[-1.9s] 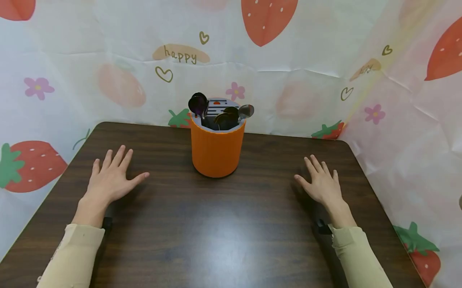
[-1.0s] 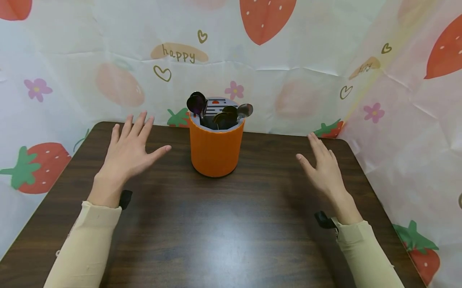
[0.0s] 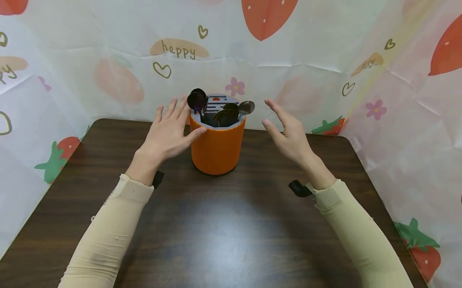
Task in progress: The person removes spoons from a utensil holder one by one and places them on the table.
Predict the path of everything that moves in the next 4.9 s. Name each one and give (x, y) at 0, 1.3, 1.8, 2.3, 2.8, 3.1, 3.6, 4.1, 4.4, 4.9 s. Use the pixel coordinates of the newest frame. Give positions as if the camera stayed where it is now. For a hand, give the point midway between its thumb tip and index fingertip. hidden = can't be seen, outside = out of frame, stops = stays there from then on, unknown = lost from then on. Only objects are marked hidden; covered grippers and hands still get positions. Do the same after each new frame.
pink-handled silver spoon: (245, 110) (244, 109) (244, 108) (248, 102) (252, 101) (266, 98) (285, 128) (268, 172) (259, 172) (267, 165)
right hand: (261, 113) (246, 106) (245, 104) (254, 95) (268, 84) (287, 81) (304, 104) (285, 143) (281, 153) (282, 160)

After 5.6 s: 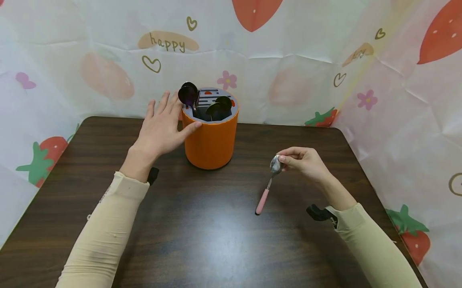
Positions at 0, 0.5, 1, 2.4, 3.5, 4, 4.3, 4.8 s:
pink-handled silver spoon: (269, 186) (263, 188) (259, 191) (253, 195) stops
right hand: (272, 156) (262, 156) (255, 161) (245, 165) (249, 148) (244, 115) (235, 101) (222, 103)

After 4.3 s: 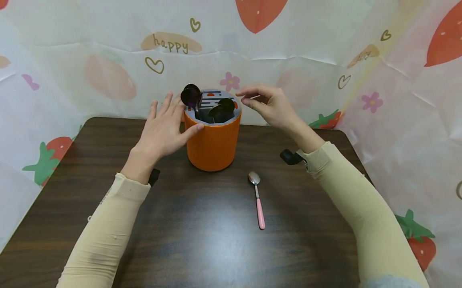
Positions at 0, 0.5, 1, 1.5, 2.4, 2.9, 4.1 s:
right hand: (238, 103) (225, 105) (221, 106) (217, 108) (217, 110) (219, 105) (233, 82)

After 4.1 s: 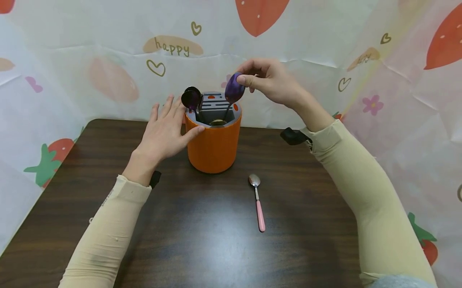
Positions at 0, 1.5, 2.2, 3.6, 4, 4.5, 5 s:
purple spoon with ornate handle: (232, 98) (298, 160) (289, 196) (274, 200) (277, 201) stops
right hand: (234, 85) (305, 132) (284, 162) (263, 168) (263, 168) (265, 169) (269, 157)

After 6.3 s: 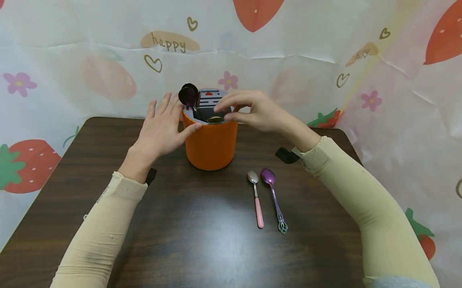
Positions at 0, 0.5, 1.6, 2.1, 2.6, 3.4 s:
long gold spoon: (215, 119) hidden (216, 114) (215, 111) (220, 104) (247, 90)
right hand: (219, 118) (212, 124) (212, 116) (213, 106) (220, 96) (262, 66)

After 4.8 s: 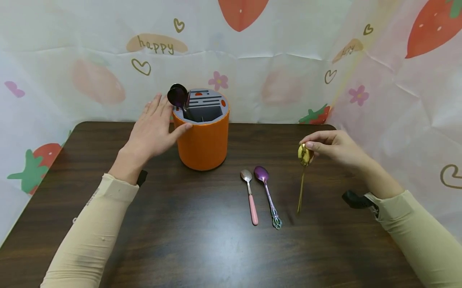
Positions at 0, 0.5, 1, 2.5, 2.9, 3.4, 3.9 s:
long gold spoon: (302, 178) (296, 192) (292, 194) (287, 198) stops
right hand: (295, 144) (286, 156) (280, 157) (272, 163) (272, 164) (275, 150) (263, 124)

